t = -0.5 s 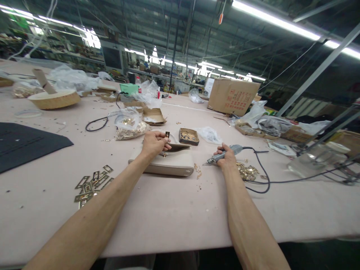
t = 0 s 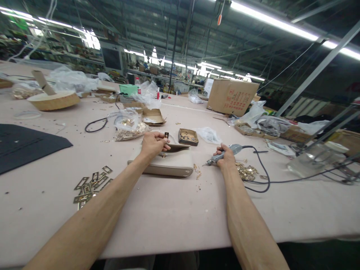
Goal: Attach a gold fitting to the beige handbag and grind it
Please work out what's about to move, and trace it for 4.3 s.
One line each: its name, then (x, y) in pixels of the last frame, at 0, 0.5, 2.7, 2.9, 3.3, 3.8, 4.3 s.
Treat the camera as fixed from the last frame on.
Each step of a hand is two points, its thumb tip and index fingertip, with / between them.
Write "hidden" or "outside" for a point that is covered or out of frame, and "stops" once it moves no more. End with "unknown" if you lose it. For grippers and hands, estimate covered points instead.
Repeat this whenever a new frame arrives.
gray corded rotary tool: (223, 155) (224, 155) (181, 125) (179, 126) (168, 127) (201, 118) (225, 151)
right hand: (220, 144)/(223, 147) (221, 143)/(223, 148) (167, 116)/(170, 123) (163, 117)/(166, 123) (142, 132)/(156, 135) (179, 114)/(185, 121) (224, 144)/(225, 146)

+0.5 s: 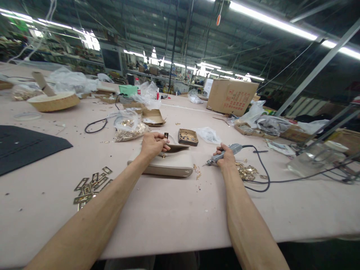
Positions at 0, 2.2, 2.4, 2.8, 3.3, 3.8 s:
gray corded rotary tool: (223, 154) (180, 125) (178, 126) (167, 128) (200, 118) (224, 151)
right hand: (220, 143)/(223, 147) (166, 116)/(169, 123) (162, 117)/(166, 124) (141, 133)/(155, 136) (178, 115)/(184, 121) (224, 144)/(225, 146)

